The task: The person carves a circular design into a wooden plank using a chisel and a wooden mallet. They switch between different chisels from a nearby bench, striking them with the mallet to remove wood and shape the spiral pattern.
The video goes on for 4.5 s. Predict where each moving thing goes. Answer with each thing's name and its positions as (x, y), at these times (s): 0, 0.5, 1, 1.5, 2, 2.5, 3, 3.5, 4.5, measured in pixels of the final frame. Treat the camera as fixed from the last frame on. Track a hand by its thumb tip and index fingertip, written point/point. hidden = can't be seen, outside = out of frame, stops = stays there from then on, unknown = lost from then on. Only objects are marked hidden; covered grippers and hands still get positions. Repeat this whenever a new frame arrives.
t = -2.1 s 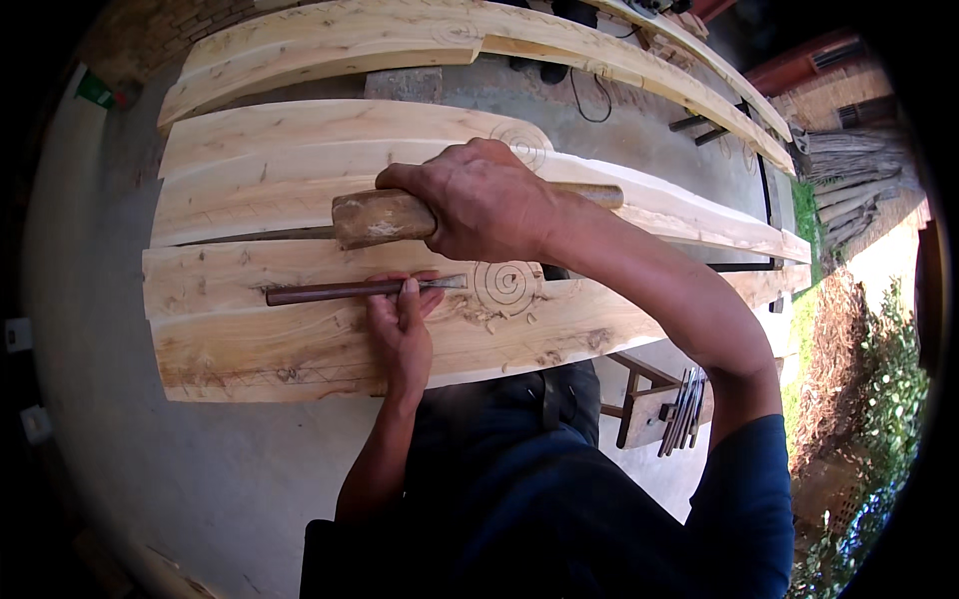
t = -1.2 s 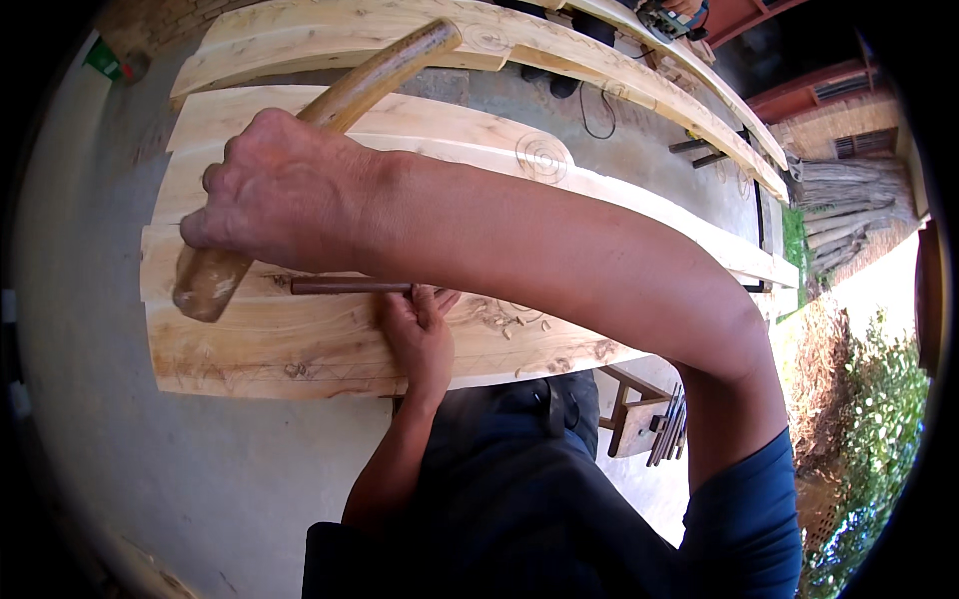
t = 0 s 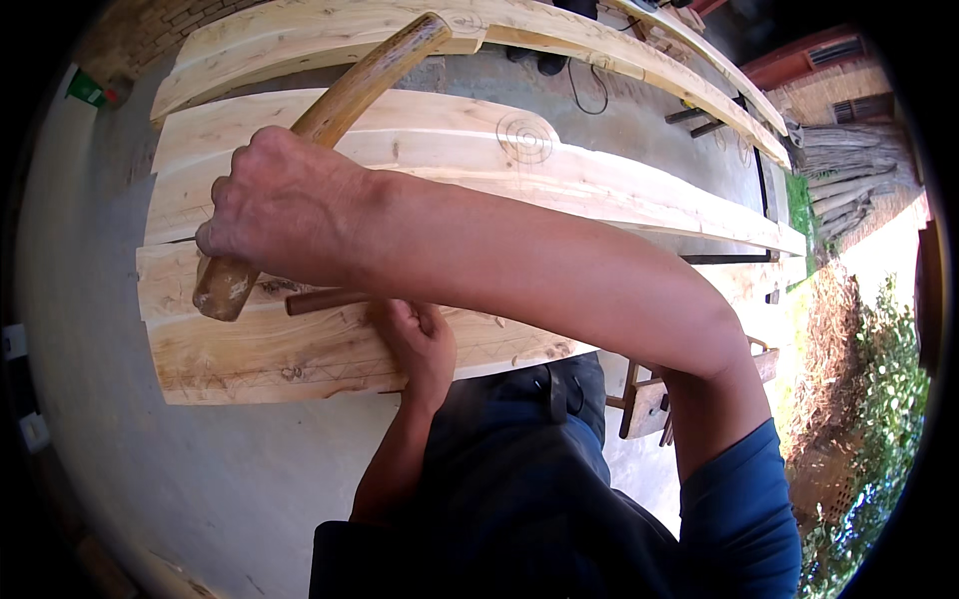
wooden mallet: (297, 148) (344, 137) (332, 128) (313, 121) (370, 146) (480, 212) (439, 208) (311, 194) (242, 208)
chisel with dark brown handle: (369, 295) (364, 283) (366, 279) (355, 275) (416, 299) (375, 323) (380, 319) (367, 321) hidden
left hand: (426, 289)/(417, 279) (396, 270)/(401, 266) (405, 267)/(404, 260) (412, 272)/(406, 261) (429, 293)/(436, 286) (396, 306)/(391, 295) (403, 302)/(398, 299) (406, 307)/(398, 302) (425, 315)/(401, 306)
right hand: (260, 233)/(246, 233) (286, 202)/(269, 203) (270, 188)/(250, 188) (265, 209)/(256, 207) (327, 198)/(282, 156) (445, 233)/(415, 170) (412, 227)/(348, 179) (261, 265)/(227, 256) (260, 314)/(258, 307)

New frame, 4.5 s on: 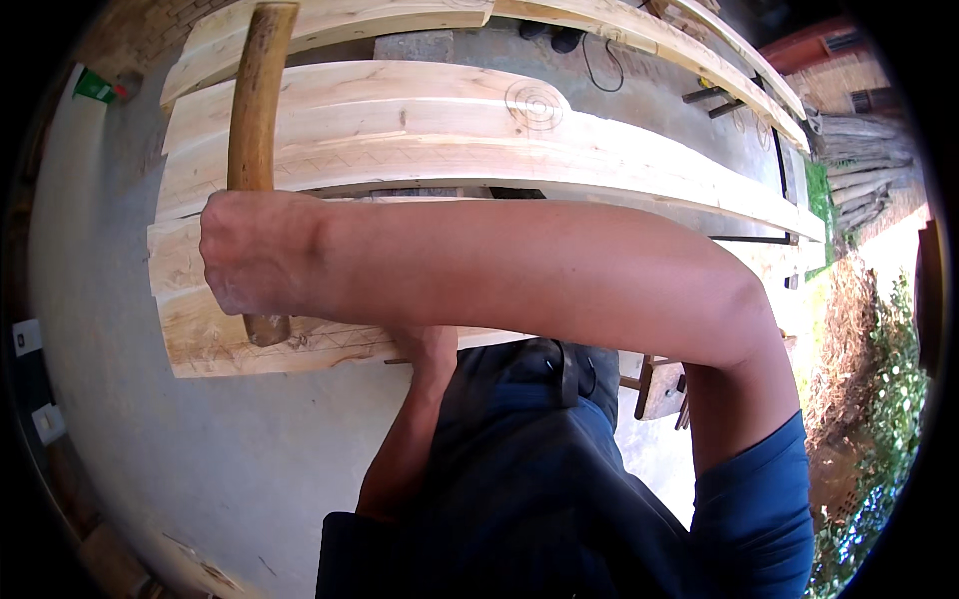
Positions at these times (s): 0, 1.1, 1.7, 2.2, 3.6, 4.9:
wooden mallet: (252, 171) (658, 242) (649, 272) (630, 249) (265, 220) (264, 233)
chisel with dark brown handle: hidden (438, 341) (396, 317) (402, 320) hidden hidden
left hand: (436, 283)/(412, 274) (483, 317)/(465, 301) (423, 295)/(421, 285) (438, 295)/(435, 284) (452, 305)/(430, 287) (463, 307)/(438, 289)
right hand: (267, 274)/(265, 267) (628, 236)/(657, 205) (623, 266)/(658, 228) (613, 245)/(629, 201) (245, 364)/(234, 353) (265, 365)/(255, 359)

